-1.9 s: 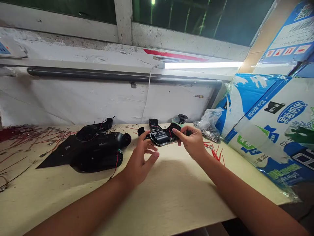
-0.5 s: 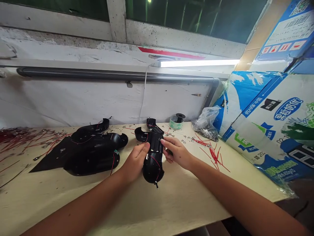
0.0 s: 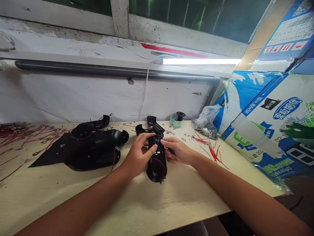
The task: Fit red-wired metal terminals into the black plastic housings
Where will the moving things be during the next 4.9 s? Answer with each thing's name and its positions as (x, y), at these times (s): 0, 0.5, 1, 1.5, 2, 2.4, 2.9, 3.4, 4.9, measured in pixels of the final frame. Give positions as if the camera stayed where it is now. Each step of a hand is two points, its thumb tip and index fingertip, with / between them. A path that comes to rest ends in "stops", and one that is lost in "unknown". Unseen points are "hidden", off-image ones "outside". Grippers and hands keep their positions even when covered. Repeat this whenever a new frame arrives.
black plastic housing with red lead: (156, 159) (156, 161) (155, 164) (152, 172) (152, 172) (152, 172) (152, 172) (152, 172) (153, 166)
green-handled screwdriver: (170, 150) (169, 146) (168, 137) (164, 146) (162, 145) (161, 146) (161, 146) (161, 146) (169, 148)
small metal terminal: hidden (156, 143) (157, 146) (160, 149) stops
left hand: (156, 145)/(156, 136) (158, 146)/(156, 142) (159, 148)/(157, 146) (161, 150)/(159, 152) (160, 152)/(161, 155) (160, 155)/(160, 157) (160, 154)/(160, 157) (159, 155)/(159, 157) (157, 147)/(154, 151)
right hand: (160, 140)/(166, 146) (158, 145)/(168, 151) (164, 139)/(161, 134) (159, 141)/(162, 149) (156, 146)/(160, 153) (156, 147)/(160, 153) (156, 147)/(160, 154) (156, 147)/(161, 155) (159, 151)/(166, 154)

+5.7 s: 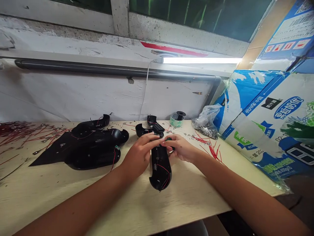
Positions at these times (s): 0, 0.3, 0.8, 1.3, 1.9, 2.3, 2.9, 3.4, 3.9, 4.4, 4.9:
black plastic housing with red lead: (160, 165) (162, 162) (159, 156) (159, 155) (158, 156) (159, 158) (159, 157) (161, 158) (161, 159) (160, 158) (158, 157)
left hand: (148, 147)/(163, 141) (152, 146)/(158, 147) (155, 147)/(157, 146) (156, 149)/(159, 149) (156, 147)/(158, 150) (157, 149)/(157, 152) (158, 148)/(158, 152) (158, 149)/(159, 152) (158, 152)/(159, 154) (157, 149)/(157, 153) (157, 148)/(157, 151)

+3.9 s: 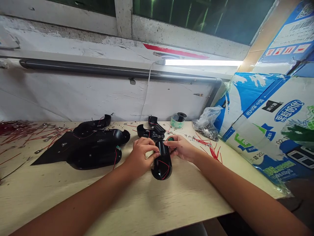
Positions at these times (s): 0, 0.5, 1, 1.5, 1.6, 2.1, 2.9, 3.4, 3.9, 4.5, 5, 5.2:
black plastic housing with red lead: (162, 160) (161, 159) (159, 158) (159, 156) (159, 155) (160, 157) (165, 146) (167, 153) (158, 150) stops
green-handled screwdriver: (170, 140) (171, 140) (171, 139) (171, 138) (172, 138) (172, 139) (177, 133) (175, 134) (173, 131) (162, 151) stops
left hand: (159, 153)/(160, 155) (159, 150)/(159, 154) (158, 149)/(158, 152) (158, 148)/(159, 150) (158, 149)/(159, 151) (158, 151)/(160, 154) (153, 142)/(155, 142) (162, 145)/(163, 142) (159, 142)/(159, 139) (158, 141)/(158, 142) stops
right hand: (163, 142)/(167, 145) (164, 141)/(168, 144) (163, 141)/(167, 143) (165, 140)/(169, 143) (165, 140)/(169, 142) (164, 141)/(168, 143) (170, 134)/(174, 137) (170, 135)/(169, 137) (170, 132)/(171, 132) (159, 144)/(158, 144) stops

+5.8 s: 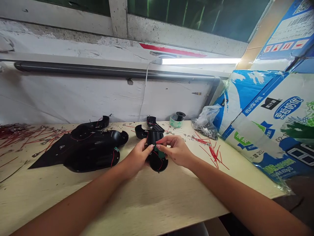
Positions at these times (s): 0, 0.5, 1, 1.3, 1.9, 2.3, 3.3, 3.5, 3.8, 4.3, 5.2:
black plastic housing with red lead: (156, 151) (155, 148) (152, 143) (152, 143) (151, 140) (150, 140) (151, 144) (151, 145) stops
green-handled screwdriver: (161, 153) (162, 146) (167, 143) (168, 148) (165, 153) (165, 162) hidden hidden hidden hidden hidden
left hand: (157, 144)/(157, 140) (156, 142)/(157, 139) (153, 139)/(151, 136) (153, 139)/(151, 136) (153, 139)/(150, 135) (153, 138)/(148, 135) (149, 137)/(151, 137) (150, 140)/(153, 136) (151, 141)/(152, 137) (153, 142)/(153, 137) (155, 141)/(154, 139)
right hand: (155, 146)/(156, 145) (159, 141)/(158, 137) (162, 143)/(161, 146) (160, 150)/(157, 156) (155, 153)/(153, 148) (154, 156)/(150, 156) (161, 140)/(161, 137) (157, 141)/(156, 139) (157, 142)/(155, 142) (157, 142)/(155, 144) (165, 133)/(162, 130)

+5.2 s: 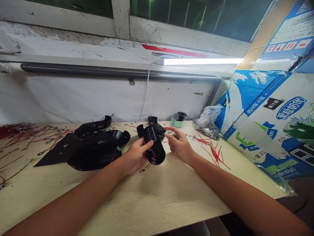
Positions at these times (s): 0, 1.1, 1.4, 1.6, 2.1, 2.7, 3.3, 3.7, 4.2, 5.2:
black plastic housing with red lead: (154, 146) (159, 153) (160, 158) (159, 159) (165, 177) stops
green-handled screwdriver: hidden (182, 137) (181, 138) (181, 136) (171, 144) (170, 147) (171, 147) (168, 145) (165, 144) (164, 143)
red wire with metal terminal: hidden (169, 140) (170, 139) (170, 139) (159, 148) (155, 146) (158, 150) (157, 148) (156, 146) (156, 146)
left hand: (156, 141)/(156, 139) (162, 149)/(160, 139) (161, 154)/(156, 135) (160, 154)/(157, 136) (163, 148)/(161, 148) (159, 146)/(158, 149) (163, 150)/(162, 153) (161, 148)/(160, 150) (160, 146)/(159, 148) (159, 147)/(158, 151)
right hand: (166, 133)/(164, 130) (175, 140)/(171, 137) (175, 140)/(175, 141) (173, 139)/(176, 140) (159, 150)/(162, 150) (159, 150)/(160, 152) (162, 152)/(164, 153) (164, 140)/(161, 143) (158, 144)/(158, 145) (159, 144)/(159, 143)

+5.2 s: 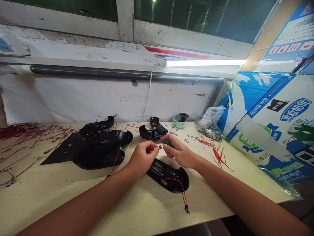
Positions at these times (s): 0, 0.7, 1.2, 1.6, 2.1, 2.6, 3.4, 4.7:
black plastic housing with red lead: (167, 176) (167, 176) (167, 176) (167, 176) (167, 176) (167, 176) (167, 176) (160, 152)
green-handled screwdriver: (167, 143) (166, 146) (165, 146) (165, 146) (164, 146) (165, 146) (171, 140) (174, 146)
right hand: (162, 144)/(161, 143) (160, 147)/(164, 151) (161, 144)/(164, 150) (159, 146)/(165, 151) (159, 147)/(166, 153) (159, 148)/(166, 153) (164, 142)/(162, 140) (167, 150)/(171, 152)

